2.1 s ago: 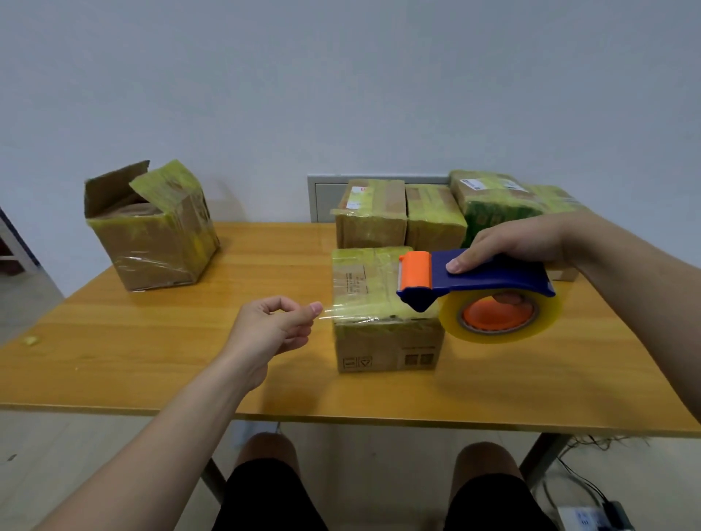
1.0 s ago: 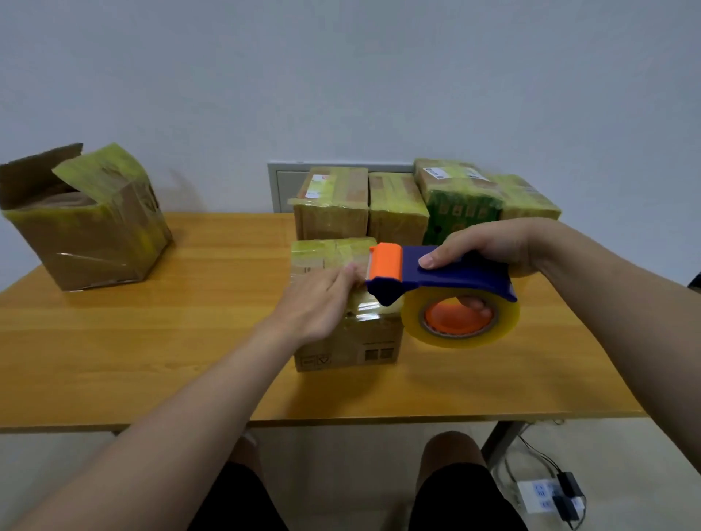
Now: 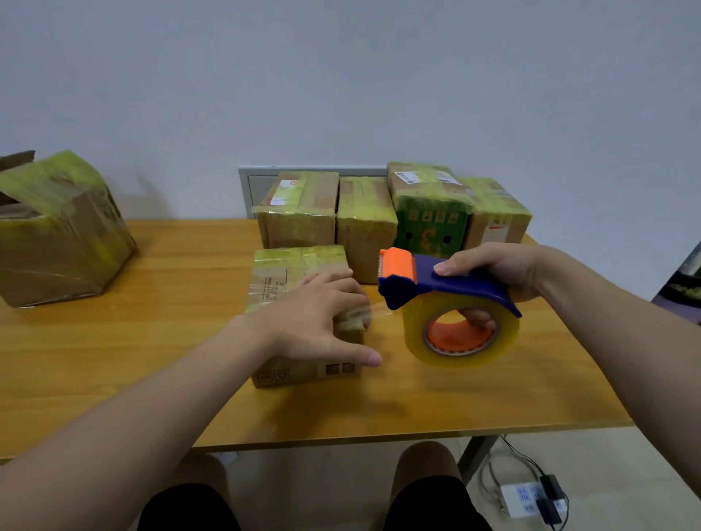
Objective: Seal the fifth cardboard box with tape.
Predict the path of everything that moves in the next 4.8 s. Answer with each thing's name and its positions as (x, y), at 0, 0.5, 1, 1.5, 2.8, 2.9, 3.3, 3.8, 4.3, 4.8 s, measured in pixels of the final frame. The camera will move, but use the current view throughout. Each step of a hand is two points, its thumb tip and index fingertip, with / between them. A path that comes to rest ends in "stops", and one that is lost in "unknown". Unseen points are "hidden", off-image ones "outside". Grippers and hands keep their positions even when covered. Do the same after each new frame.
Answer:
blue and orange tape dispenser with yellow tape roll: (450, 303) (425, 297) (426, 305) (428, 298) (442, 312) (439, 309) (420, 299) (414, 300) (390, 271) (316, 249)
small taped cardboard box with QR codes: (307, 316) (307, 316) (307, 316) (307, 316) (307, 316) (307, 316) (307, 316) (307, 316) (284, 317) (289, 315)
left hand: (380, 348)/(373, 306) (399, 328)/(387, 293) (389, 337)/(379, 304) (381, 287)/(370, 317) (359, 315)/(356, 323) (359, 309)/(360, 313) (346, 289)/(353, 282) (359, 303)/(349, 286) (337, 295)/(294, 274) (240, 305)/(248, 283)
right hand: (438, 285)/(432, 303) (414, 272)/(399, 302) (413, 279)/(396, 312) (435, 283)/(404, 301) (409, 305)/(435, 313) (400, 312)/(435, 312) (368, 310)/(396, 301) (361, 308)/(389, 304) (346, 248)/(391, 268) (302, 222)/(327, 260)

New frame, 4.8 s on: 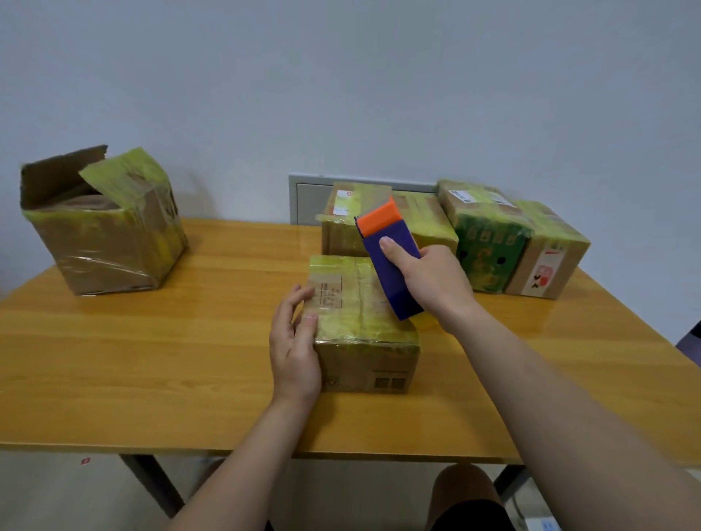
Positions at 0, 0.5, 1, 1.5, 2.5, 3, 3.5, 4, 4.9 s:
blue and orange tape dispenser with yellow tape roll: (392, 263) (416, 269) (478, 259) (470, 282) (424, 276) (436, 241) (435, 243) (454, 249) (418, 270)
small taped cardboard box with QR codes: (361, 326) (353, 324) (363, 337) (349, 333) stops
left hand: (313, 313)/(318, 291) (427, 338)/(388, 316) (362, 374)/(370, 343) (391, 288)/(396, 276) (424, 256)/(417, 244) (381, 240)/(379, 228) (374, 242)/(378, 234) (394, 253)/(397, 244) (366, 248)/(362, 241)
right hand: (383, 235)/(399, 274) (410, 243)/(412, 282) (496, 220)/(466, 244) (504, 234)/(440, 259) (467, 217)/(402, 249) (496, 215)/(425, 232) (496, 199)/(429, 225) (512, 206)/(441, 224) (418, 315)/(414, 275)

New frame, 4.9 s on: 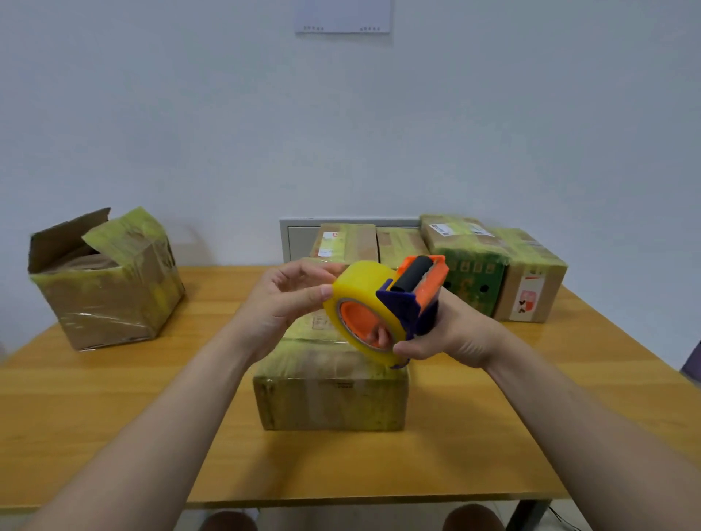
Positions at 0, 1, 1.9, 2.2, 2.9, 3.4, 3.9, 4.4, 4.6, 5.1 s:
blue and orange tape dispenser with yellow tape roll: (386, 309) (346, 310) (339, 313) (326, 319) (328, 302) (324, 304) (320, 308) (313, 309) (317, 308) (333, 305)
left hand: (338, 291)/(335, 284) (329, 294)/(319, 256) (358, 277)/(312, 239) (358, 270)/(320, 219) (330, 298)/(305, 246) (330, 297)/(293, 263) (328, 300)/(289, 276) (306, 294)/(296, 288) (310, 297)/(293, 294) (315, 294)/(294, 308)
right hand: (388, 352)/(379, 315) (331, 355)/(354, 314) (314, 360)/(343, 303) (320, 368)/(336, 327) (344, 290)/(349, 257) (331, 291)/(316, 259) (332, 292)/(322, 259) (335, 292)/(325, 263) (340, 290)/(329, 262) (349, 294)/(339, 261)

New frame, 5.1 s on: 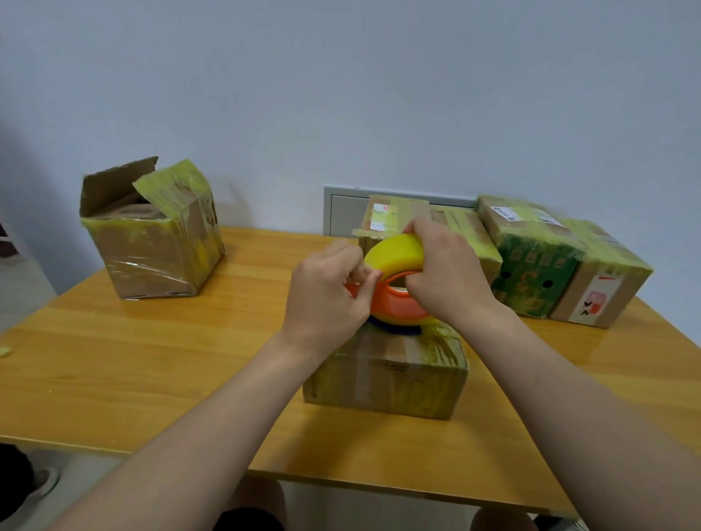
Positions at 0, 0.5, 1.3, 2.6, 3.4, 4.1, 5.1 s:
blue and orange tape dispenser with yellow tape roll: (394, 285) (398, 284) (386, 287) (430, 283) (554, 329) (525, 353) (431, 359)
small taped cardboard box with QR codes: (386, 359) (386, 359) (386, 359) (386, 359) (386, 359) (373, 361) (357, 349)
left hand: (378, 270)/(355, 283) (396, 288)/(356, 278) (375, 314)/(338, 272) (393, 220)/(373, 218) (500, 364)/(444, 298) (404, 373)/(365, 345) (300, 327)/(295, 343)
right hand: (410, 274)/(403, 236) (403, 282)/(404, 240) (391, 283)/(403, 243) (421, 322)/(431, 288) (554, 313)/(519, 333) (509, 329)/(503, 356) (398, 323)/(405, 349)

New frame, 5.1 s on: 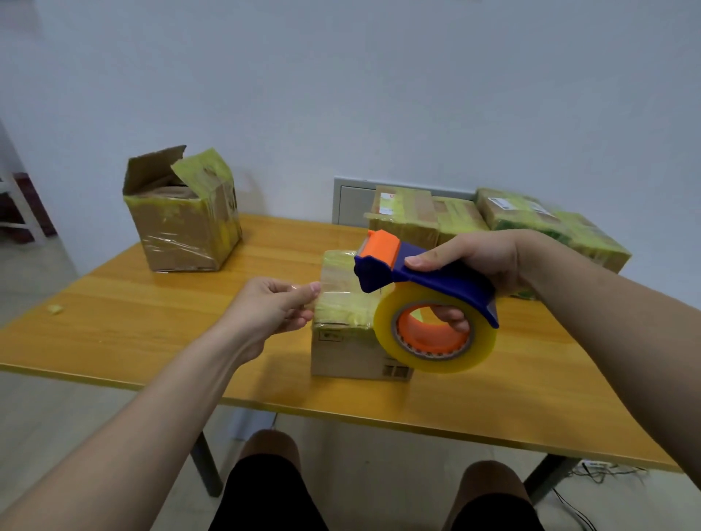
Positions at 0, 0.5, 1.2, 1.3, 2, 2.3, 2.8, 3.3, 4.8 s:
blue and orange tape dispenser with yellow tape roll: (429, 304) (450, 305) (460, 303) (462, 303) (482, 327) (487, 325) (497, 311) (494, 314) (528, 306)
left hand: (320, 286)/(315, 301) (312, 320)/(308, 324) (392, 349)/(387, 294) (386, 359)/(386, 288) (392, 358)/(389, 289) (451, 350)/(448, 266) (446, 341)/(441, 300) (447, 340)/(445, 298) (421, 313)/(441, 291)
right hand: (404, 272)/(408, 301) (413, 284)/(439, 300) (429, 279)/(445, 299) (432, 279)/(447, 300) (454, 320)/(470, 329) (468, 319)/(470, 329) (497, 304)/(473, 324) (495, 301)/(483, 316) (489, 307)/(510, 310)

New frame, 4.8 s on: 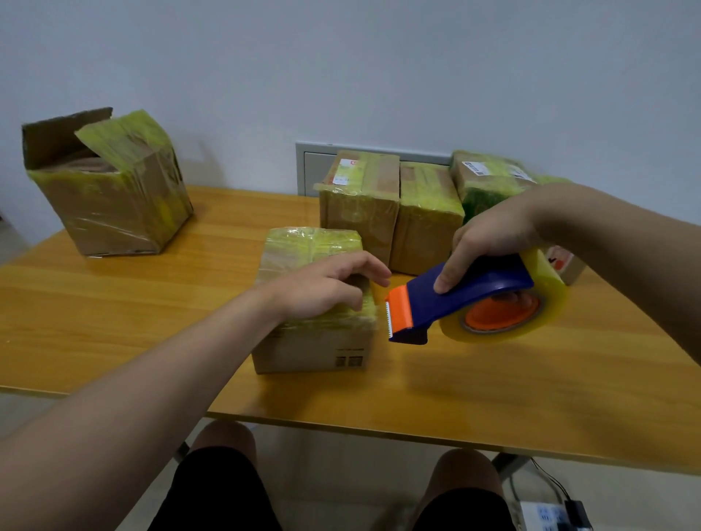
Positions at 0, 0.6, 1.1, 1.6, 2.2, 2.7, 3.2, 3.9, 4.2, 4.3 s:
blue and orange tape dispenser with yellow tape roll: (482, 296) (467, 300) (455, 304) (467, 279) (364, 179) (327, 216) (333, 219) (373, 217) (346, 216) (327, 213)
small taped cardboard box with QR codes: (313, 301) (313, 301) (313, 301) (313, 301) (316, 299) (305, 299) (299, 299) (292, 296) (254, 299) (225, 293)
left hand: (361, 304)/(391, 276) (375, 298)/(392, 288) (398, 319)/(402, 304) (390, 309)/(347, 254) (389, 338)/(348, 261) (272, 267)/(283, 273) (247, 292)/(278, 271) (350, 320)/(325, 299) (325, 323)/(274, 313) (296, 313)/(248, 305)

